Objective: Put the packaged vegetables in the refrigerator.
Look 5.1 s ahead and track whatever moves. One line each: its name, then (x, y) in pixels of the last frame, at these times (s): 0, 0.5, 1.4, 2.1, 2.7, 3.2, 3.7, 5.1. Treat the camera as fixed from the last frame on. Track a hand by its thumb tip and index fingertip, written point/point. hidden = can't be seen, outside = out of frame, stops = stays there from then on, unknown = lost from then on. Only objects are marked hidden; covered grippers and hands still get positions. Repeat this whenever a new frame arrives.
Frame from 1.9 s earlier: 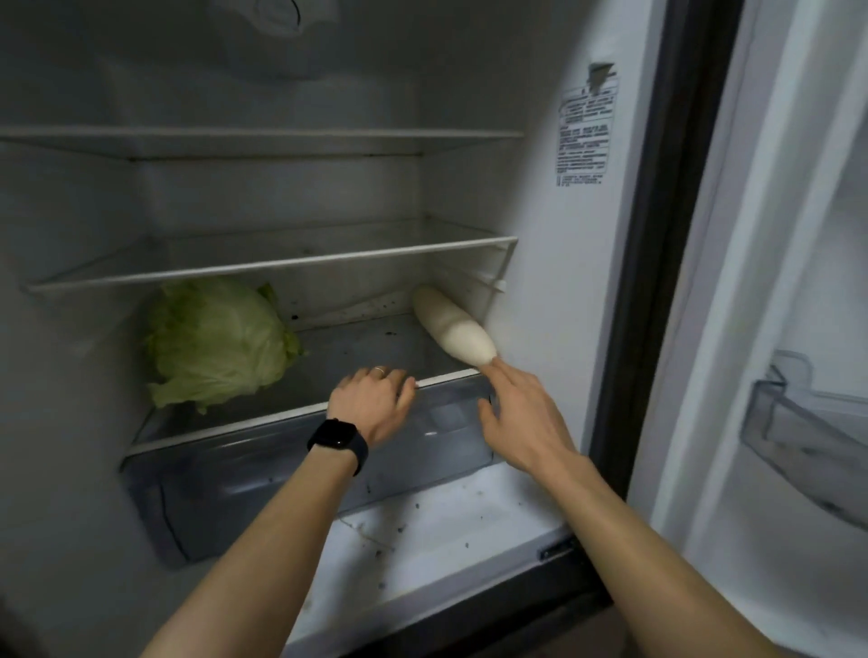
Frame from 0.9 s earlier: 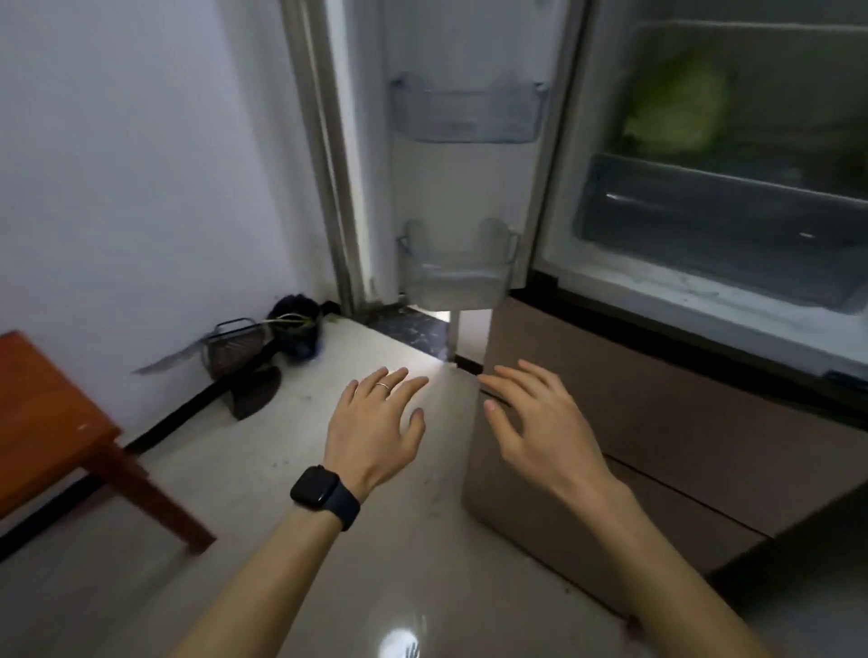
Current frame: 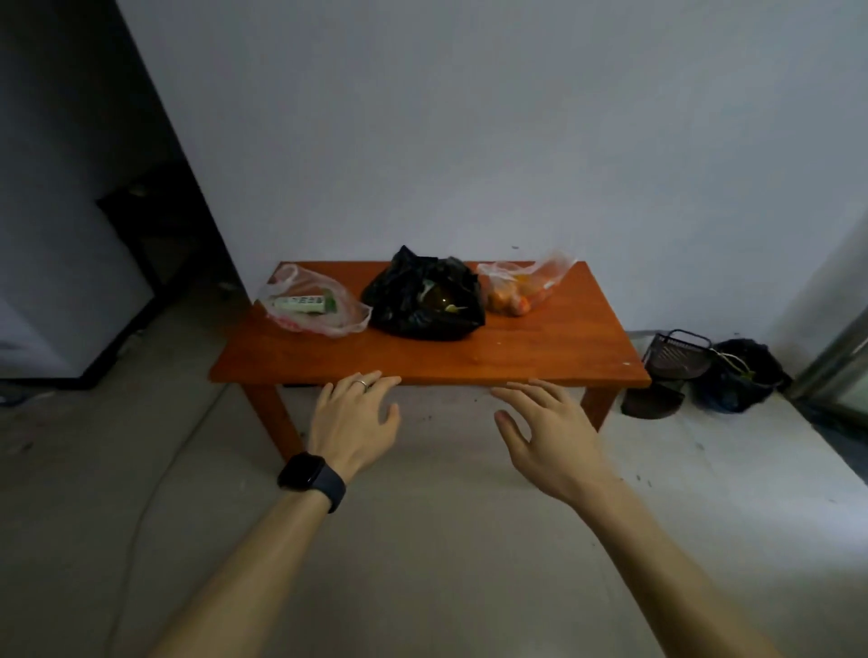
green and white food packet: (304, 304) (304, 304) (304, 304) (315, 305) (310, 297) (314, 237) (341, 216) (454, 227)
clear pinkish plastic bag: (312, 303) (312, 303) (312, 311) (316, 330) (311, 325) (315, 292) (328, 256) (314, 214)
left hand: (397, 402)/(396, 372) (305, 327)/(308, 309) (298, 286)/(310, 281) (314, 308)/(321, 292) (311, 298)/(316, 290) (321, 227)/(317, 236) (349, 203)/(348, 209) (462, 209)/(467, 221)
right hand: (498, 412)/(494, 387) (374, 321)/(374, 309) (316, 291)/(324, 277) (329, 311)/(348, 299) (330, 312)/(343, 305) (327, 279)/(336, 291) (333, 243)/(358, 233) (442, 262)/(461, 228)

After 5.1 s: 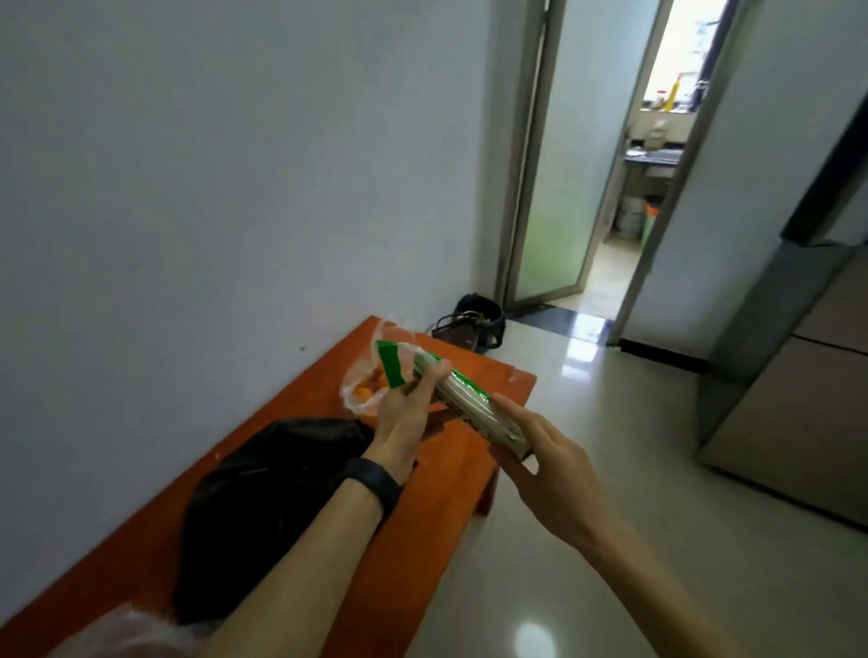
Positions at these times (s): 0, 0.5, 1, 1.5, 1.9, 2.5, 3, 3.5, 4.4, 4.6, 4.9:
green and white food packet: (458, 396) outside outside outside outside outside outside outside outside outside hidden
left hand: (452, 365)/(451, 373) outside outside outside outside outside outside outside outside outside outside
right hand: (495, 455)/(495, 394) outside outside outside outside outside outside outside outside outside outside

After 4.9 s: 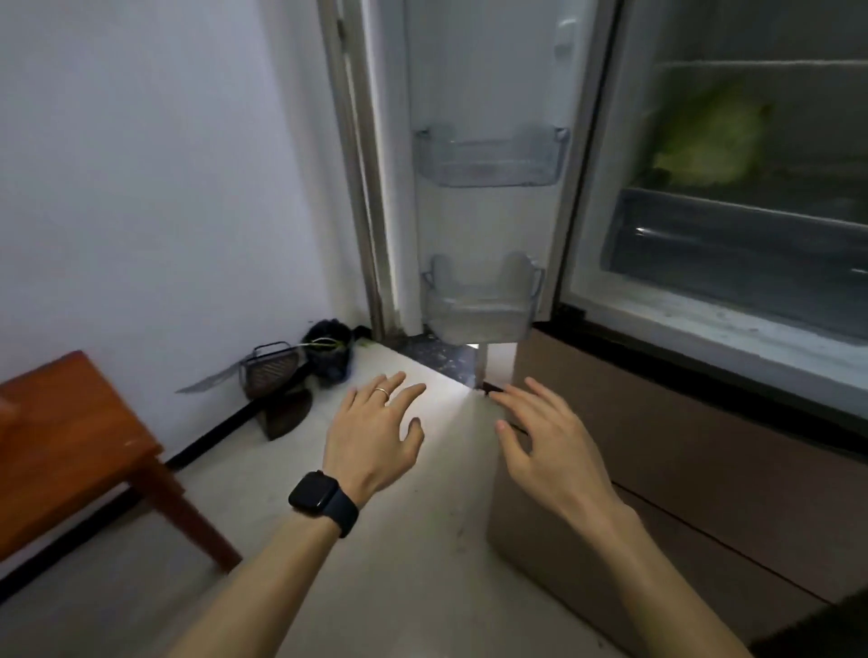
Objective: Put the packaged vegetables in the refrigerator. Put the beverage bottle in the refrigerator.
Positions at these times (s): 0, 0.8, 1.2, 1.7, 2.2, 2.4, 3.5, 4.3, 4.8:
left hand: (415, 424)/(420, 388) outside outside outside outside outside outside outside outside
right hand: (501, 421)/(492, 396) outside outside outside outside outside outside outside outside

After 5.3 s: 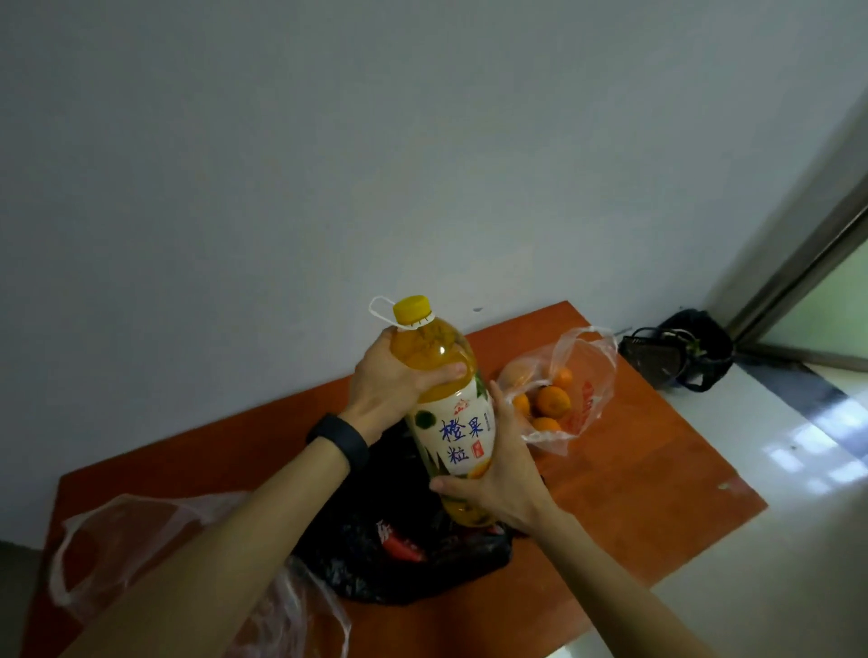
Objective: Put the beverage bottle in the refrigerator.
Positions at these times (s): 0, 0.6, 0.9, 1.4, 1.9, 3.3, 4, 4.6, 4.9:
large orange juice bottle: (449, 414) (680, 397) outside hidden hidden hidden hidden hidden hidden
left hand: (465, 365)/(426, 331) (719, 422)/(690, 320) outside unknown
right hand: (431, 481)/(490, 380) (638, 479)/(740, 392) outside unknown

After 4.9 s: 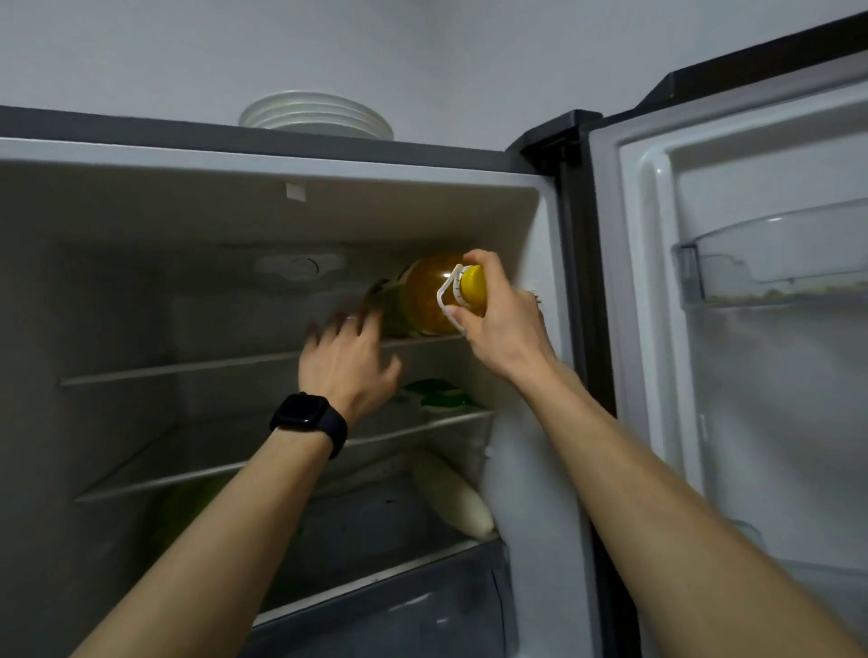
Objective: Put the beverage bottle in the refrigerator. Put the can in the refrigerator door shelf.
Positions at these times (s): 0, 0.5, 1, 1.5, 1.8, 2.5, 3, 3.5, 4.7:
large orange juice bottle: (427, 294) (400, 308) (406, 307) (410, 306) (417, 310) hidden hidden hidden hidden
left hand: (400, 352)/(380, 301) (370, 372)/(350, 343) (373, 379)/(351, 331) (372, 384)/(353, 318) (372, 404)/(354, 345) unknown
right hand: (447, 308)/(464, 254) (409, 290)/(437, 272) (422, 320)/(444, 270) (441, 311)/(462, 271) (453, 384)/(451, 348) unknown

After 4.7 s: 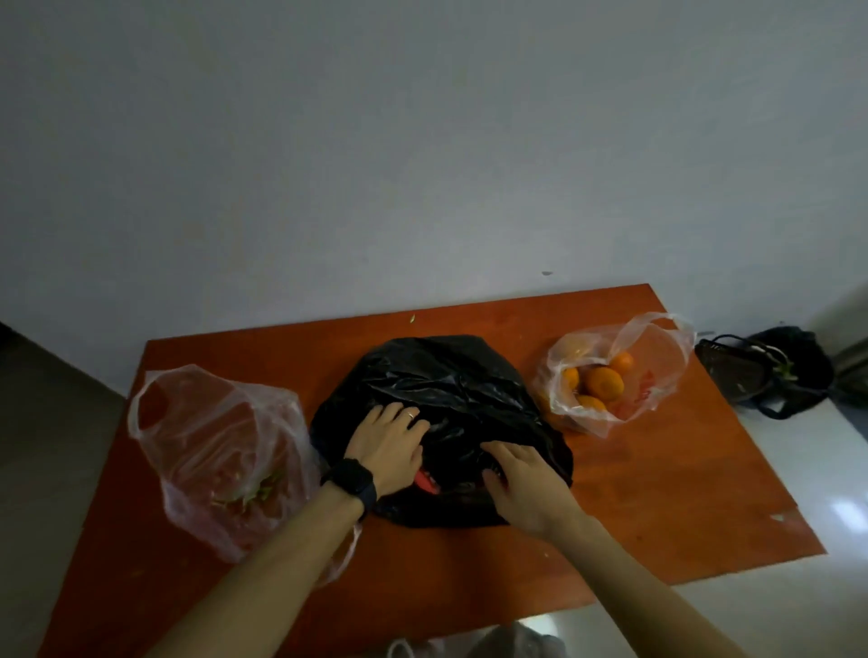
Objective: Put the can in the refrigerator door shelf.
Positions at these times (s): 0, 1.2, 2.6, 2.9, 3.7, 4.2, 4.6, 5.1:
black plastic bag: (442, 429) (433, 418) (468, 404) (468, 404) (468, 404) hidden hidden hidden
red soda can: hidden (459, 384) (469, 386) (471, 345) outside hidden hidden hidden
blue Pepsi can: hidden (461, 428) (462, 425) (511, 422) outside hidden hidden hidden
left hand: (422, 442)/(427, 414) (441, 358)/(450, 337) (464, 395)/(477, 361) (490, 358)/(481, 328) outside unknown
right hand: (485, 466)/(485, 435) (499, 385)/(486, 383) (468, 438)/(486, 413) (507, 443)/(533, 413) outside unknown

